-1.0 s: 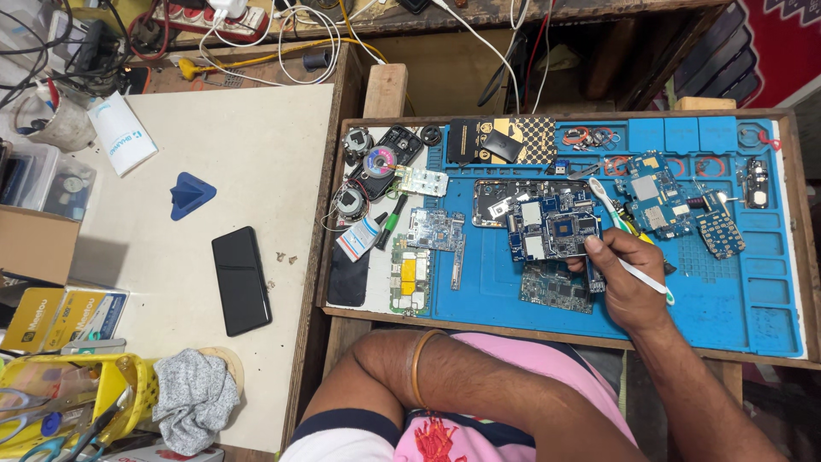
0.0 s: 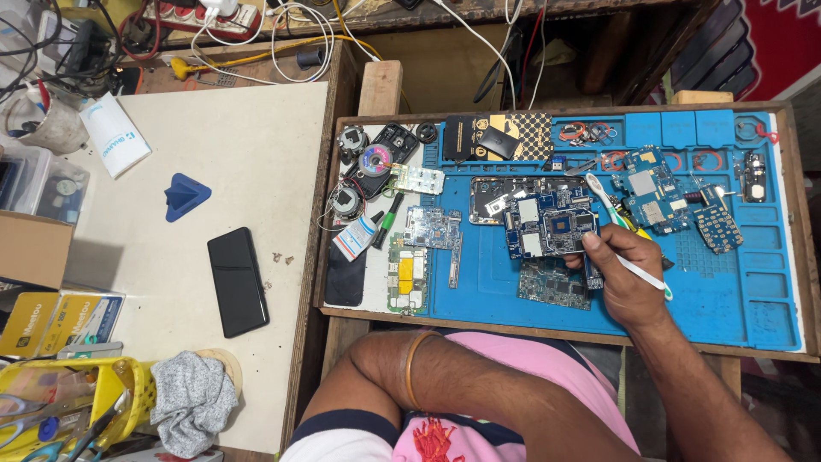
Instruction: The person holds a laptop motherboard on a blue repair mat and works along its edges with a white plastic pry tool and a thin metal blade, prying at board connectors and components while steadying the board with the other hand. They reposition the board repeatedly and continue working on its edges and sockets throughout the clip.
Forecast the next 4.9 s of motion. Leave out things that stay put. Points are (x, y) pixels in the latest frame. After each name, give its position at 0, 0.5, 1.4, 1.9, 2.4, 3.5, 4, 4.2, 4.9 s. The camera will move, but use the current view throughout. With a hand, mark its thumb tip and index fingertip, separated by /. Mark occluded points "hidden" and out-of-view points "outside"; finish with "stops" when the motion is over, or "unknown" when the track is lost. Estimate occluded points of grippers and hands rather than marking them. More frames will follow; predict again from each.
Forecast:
thin metal tweezers: (626, 263) (627, 270) (621, 272) (624, 275) (631, 278) (635, 277) (629, 274) (659, 276) (634, 266)
right hand: (587, 239)/(576, 252) (587, 244)/(575, 258) (583, 248)/(574, 262) (584, 249)/(574, 264) (596, 248)/(579, 263) (601, 250)/(582, 260) (602, 248)/(590, 253) (639, 242)/(627, 226) (605, 247)/(608, 232)

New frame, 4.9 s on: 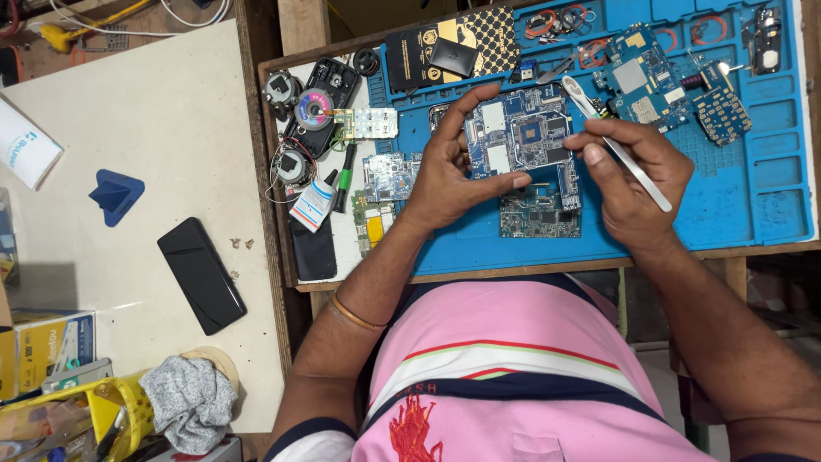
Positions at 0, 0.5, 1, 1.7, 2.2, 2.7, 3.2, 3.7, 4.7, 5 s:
thin metal tweezers: (627, 162) (634, 151) (623, 146) (626, 154) (636, 154) (621, 155) (631, 154) (637, 150) stops
right hand: (591, 145)/(593, 126) (611, 139)/(596, 126) (597, 138)/(605, 135) (599, 139)/(612, 139) (611, 134)/(625, 136) (595, 142)/(612, 142) (604, 134)/(616, 139) (610, 131)/(623, 132) (609, 133)/(626, 131) (619, 129)/(633, 127)

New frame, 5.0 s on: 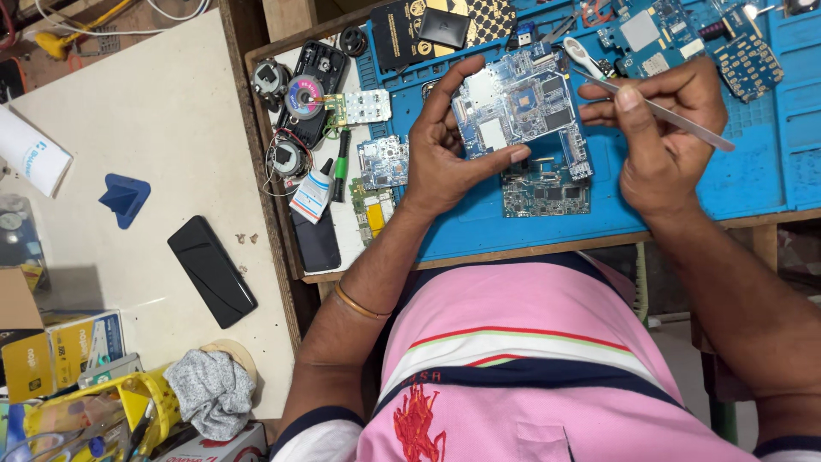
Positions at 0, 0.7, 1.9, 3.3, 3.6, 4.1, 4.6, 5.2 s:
dark blue motherboard: (516, 103) (502, 91) (498, 85) (498, 90) (494, 89) (496, 87) (499, 89) (490, 86)
thin metal tweezers: (654, 109) (636, 128) (633, 128) (622, 138) (623, 135) (616, 136) (621, 138) (640, 124)
left hand: (521, 155)/(478, 60) (512, 141)/(461, 55) (510, 135)/(448, 53) (515, 134)/(446, 54) (513, 134)/(446, 61) (515, 130)/(442, 45) (518, 135)/(448, 48) (511, 134)/(442, 50)
right hand: (630, 88)/(647, 85) (594, 114)/(588, 110) (576, 127)/(584, 109) (579, 128)/(569, 129) (575, 131)/(571, 125) (576, 136)/(568, 122) (575, 136)/(569, 135) (599, 113)/(589, 106)

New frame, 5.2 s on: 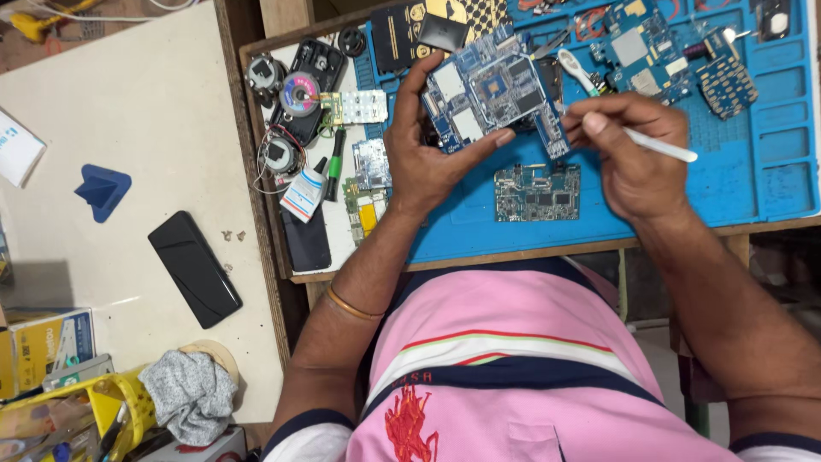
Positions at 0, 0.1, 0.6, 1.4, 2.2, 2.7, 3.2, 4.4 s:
dark blue motherboard: (488, 91) (486, 89) (481, 91) (481, 94) (506, 110) (516, 117) stops
thin metal tweezers: (629, 133) (634, 126) (660, 110) (638, 149) (631, 158) (630, 155) stops
left hand: (506, 138)/(441, 53) (504, 137)/(439, 53) (504, 138)/(433, 58) (503, 141)/(435, 65) (519, 168)/(459, 78) (526, 175)/(472, 82) (525, 172)/(473, 78) (525, 174)/(469, 88)
right hand: (590, 121)/(581, 115) (597, 123)/(591, 112) (625, 113)/(609, 111) (595, 143)/(584, 149) (589, 138)/(578, 140) (580, 139)/(578, 150) (587, 143)/(573, 150) (577, 139)/(570, 149)

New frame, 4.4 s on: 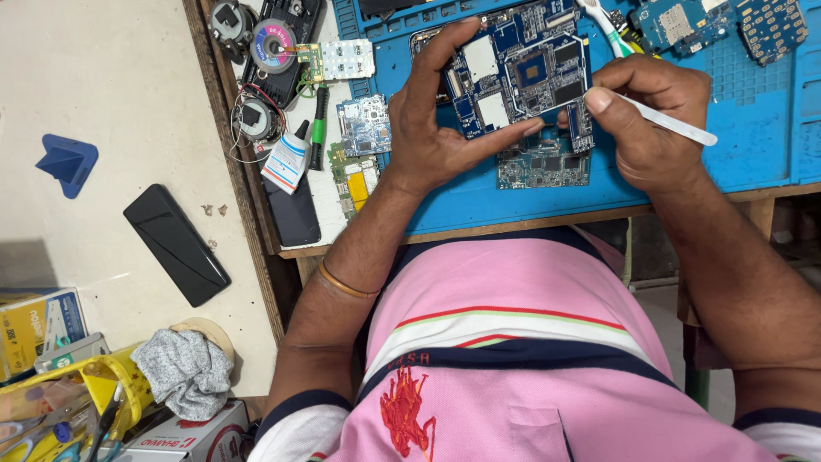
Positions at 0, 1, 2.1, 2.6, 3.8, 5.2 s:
dark blue motherboard: (518, 71) (516, 69) (524, 72) (523, 64) (526, 71) (539, 72)
right hand: (593, 92)/(583, 105) (590, 102)/(583, 104) (606, 89)/(590, 119) (607, 82)/(590, 109) (603, 82)/(591, 105) (600, 90)/(596, 100)

